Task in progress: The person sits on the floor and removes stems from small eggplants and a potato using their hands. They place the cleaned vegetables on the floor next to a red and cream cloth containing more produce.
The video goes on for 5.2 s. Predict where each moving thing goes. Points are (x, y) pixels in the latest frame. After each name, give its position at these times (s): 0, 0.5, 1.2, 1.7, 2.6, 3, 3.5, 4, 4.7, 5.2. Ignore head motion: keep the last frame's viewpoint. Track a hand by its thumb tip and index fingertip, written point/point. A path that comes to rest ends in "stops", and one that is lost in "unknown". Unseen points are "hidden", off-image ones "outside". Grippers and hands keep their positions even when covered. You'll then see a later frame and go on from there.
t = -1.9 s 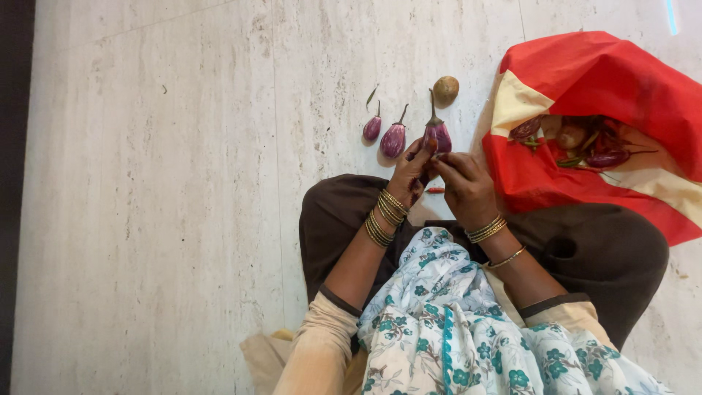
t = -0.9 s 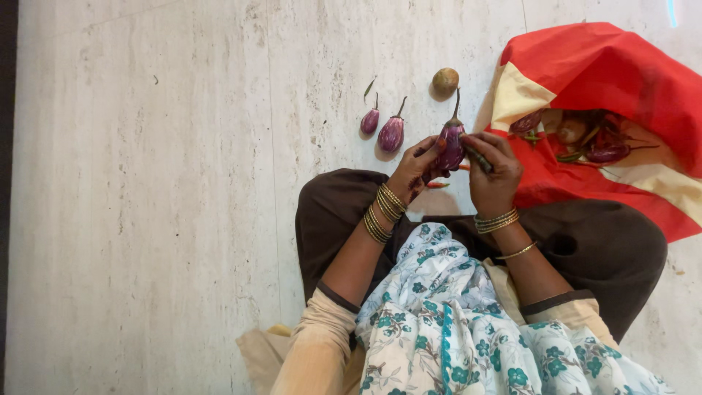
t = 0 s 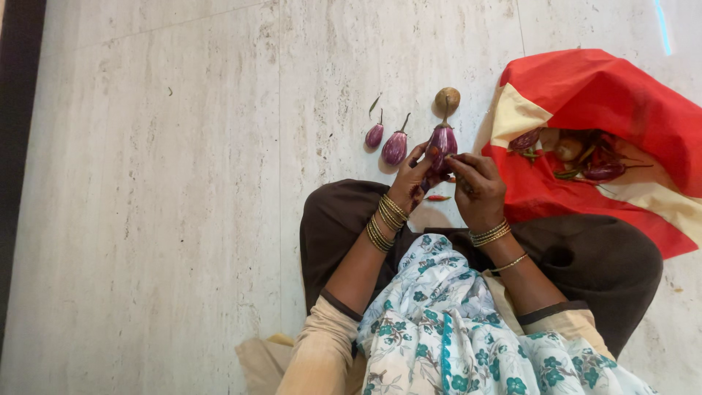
purple striped eggplant with long stem: (442, 146) (441, 148) (442, 148) (443, 149) (443, 148) (449, 161) (445, 160) (441, 147) stops

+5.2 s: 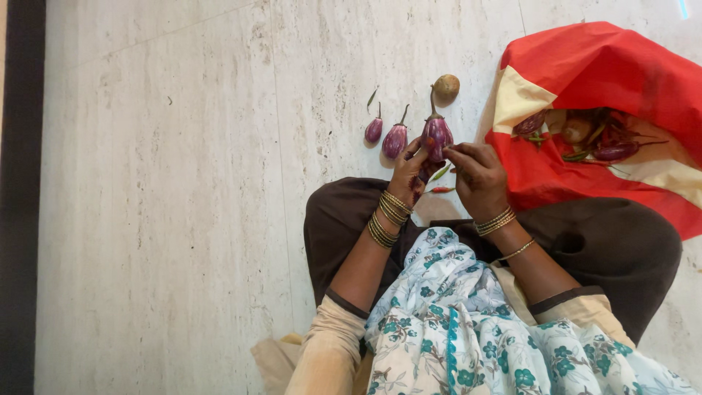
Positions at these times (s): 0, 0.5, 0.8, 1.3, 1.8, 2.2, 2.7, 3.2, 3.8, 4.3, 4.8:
purple striped eggplant with long stem: (437, 136) (445, 147) (436, 138) (442, 141) (449, 145) (440, 137) (432, 145) (434, 149) (443, 149) (438, 139) (432, 137)
small dark cutting tool: hidden (476, 169) (477, 167) (478, 163) (480, 159) (468, 165) (454, 172) (461, 161) (470, 168) (462, 174) hidden
left hand: (427, 142)/(437, 138) (439, 149)/(447, 142) (424, 140)/(433, 137) (428, 143)/(437, 137) (438, 148)/(448, 140) (432, 143)/(442, 138) (416, 136)/(434, 134) (421, 138)/(434, 135) (434, 143)/(443, 134) (422, 134)/(441, 137) (419, 132)/(437, 140)
right hand: (461, 168)/(448, 150) (467, 158)/(457, 143) (455, 170)/(442, 155) (462, 161)/(452, 146) (467, 152)/(462, 137) (465, 164)/(452, 146) (454, 168)/(444, 148) (458, 161)/(453, 146) (461, 158)/(453, 142) (453, 161)/(444, 149) (453, 164)/(442, 151)

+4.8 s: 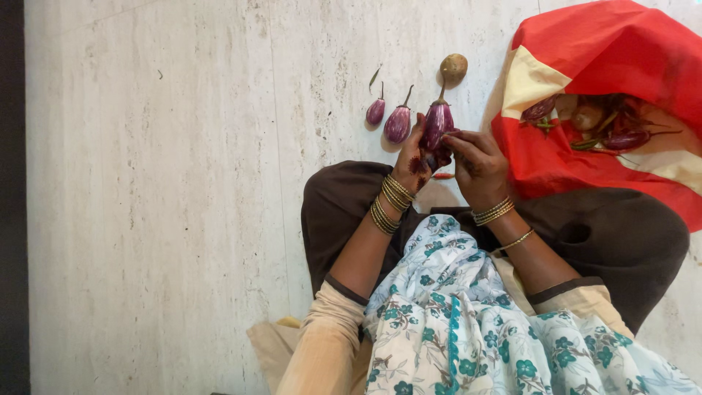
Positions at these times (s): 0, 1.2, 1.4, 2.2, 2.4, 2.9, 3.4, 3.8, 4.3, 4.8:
purple striped eggplant with long stem: (438, 123) (441, 131) (437, 128) (443, 124) (449, 129) (439, 119) (450, 124) (456, 135) (445, 121) (438, 116)
small dark cutting tool: hidden hidden hidden hidden (479, 154) (464, 165) (479, 154) (489, 146) (475, 155) (464, 161)
left hand: (423, 117)/(443, 126) (437, 131)/(441, 121) (433, 129)/(438, 121) (435, 121)/(443, 117) (444, 128)/(449, 120) (426, 120)/(437, 119) (437, 127)/(443, 117) (448, 135)/(451, 121) (441, 127)/(444, 116) (431, 121)/(439, 115)
right hand: (459, 151)/(448, 137) (462, 155)/(452, 138) (460, 158)/(449, 140) (463, 154)/(452, 138) (470, 141)/(463, 128) (457, 154)/(448, 139) (469, 145)/(464, 131) (477, 138)/(473, 123) (468, 146)/(460, 129) (461, 153)/(453, 136)

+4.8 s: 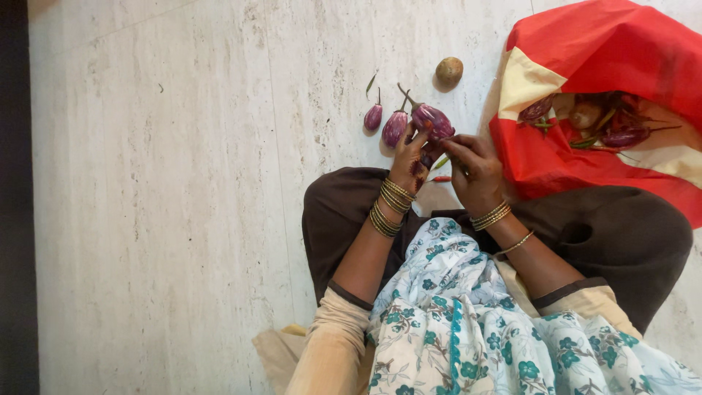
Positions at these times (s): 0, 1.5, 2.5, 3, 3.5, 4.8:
purple striped eggplant with long stem: (432, 121) (448, 131) (438, 129) (444, 134) (451, 134) (451, 140)
small dark cutting tool: (458, 165) (480, 156) (478, 159) (477, 160) (484, 152) (484, 156)
left hand: (425, 126)/(433, 120) (438, 134)/(443, 121) (431, 130)/(440, 121) (435, 134)/(445, 123) (441, 137)/(450, 129) (431, 135)/(448, 126)
right hand: (456, 156)/(447, 141) (467, 143)/(462, 130) (461, 153)/(449, 138) (467, 146)/(459, 131) (473, 141)/(467, 128) (471, 142)/(467, 128)

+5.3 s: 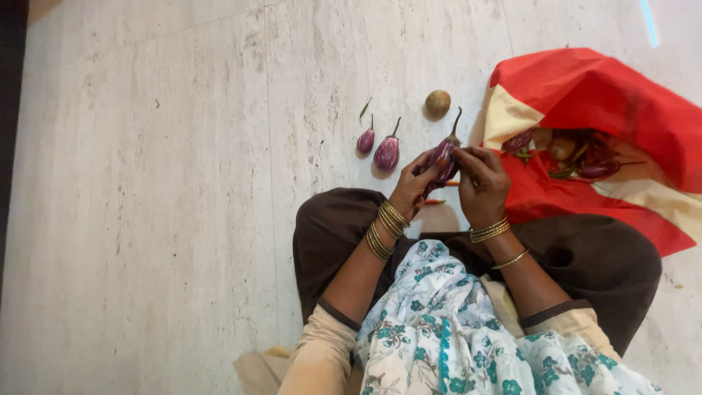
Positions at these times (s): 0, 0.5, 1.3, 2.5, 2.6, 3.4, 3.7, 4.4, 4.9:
purple striped eggplant with long stem: (443, 159) (445, 151) (446, 152) (440, 148) (446, 154) (442, 158) (429, 149) (431, 146) (438, 151)
left hand: (439, 162)/(445, 150) (437, 155)/(444, 143) (441, 155)/(443, 146) (431, 151)/(440, 142) (435, 155)/(445, 146) (434, 157)/(445, 152) (422, 149)/(433, 149) (422, 147)/(430, 142) (427, 151)/(434, 145)
right hand: (462, 165)/(457, 151) (463, 161)/(457, 148) (466, 159)/(457, 145) (457, 164)/(449, 152) (463, 159)/(457, 147) (462, 162)/(457, 149) (451, 179)/(439, 161) (452, 177)/(438, 159) (457, 163)/(453, 149)

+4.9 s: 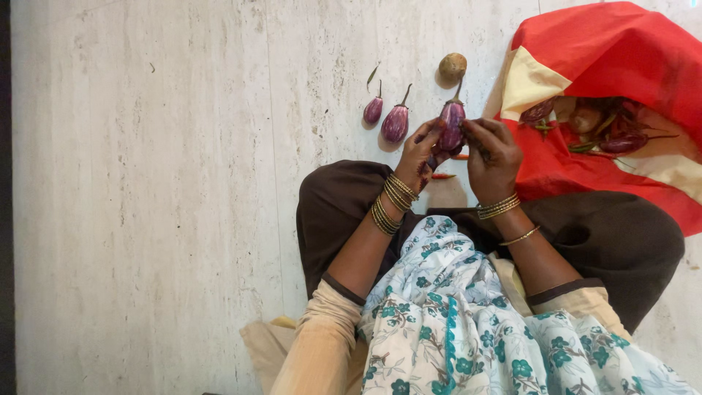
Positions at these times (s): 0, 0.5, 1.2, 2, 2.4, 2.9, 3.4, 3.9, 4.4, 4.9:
purple striped eggplant with long stem: (451, 124) (455, 129) (450, 130) (426, 96) (411, 78) (401, 78) (402, 97) stops
small dark cutting tool: (484, 154) (485, 151) (481, 152) (455, 138) (449, 128) (463, 127) (666, 109) (641, 114) (628, 123) (578, 129)
red and cream cloth bag: (609, 114) (609, 114) (609, 114) (609, 114) (609, 114) (609, 114) outside outside outside outside
left hand: (436, 125)/(445, 119) (440, 128)/(451, 123) (441, 129)/(449, 121) (440, 99)/(422, 91) (420, 89)/(404, 69) (431, 90)/(417, 67) (590, 130)/(592, 115) (592, 158)/(586, 145) (606, 157)/(601, 152) (503, 138)/(505, 133)
right hand: (469, 137)/(466, 122) (472, 134)/(467, 121) (468, 137)/(464, 122) (451, 142)/(445, 127) (447, 132)/(441, 116) (462, 130)/(458, 114) (663, 115)/(662, 98) (642, 120)/(637, 102) (630, 127)/(627, 109) (566, 127)/(568, 111)

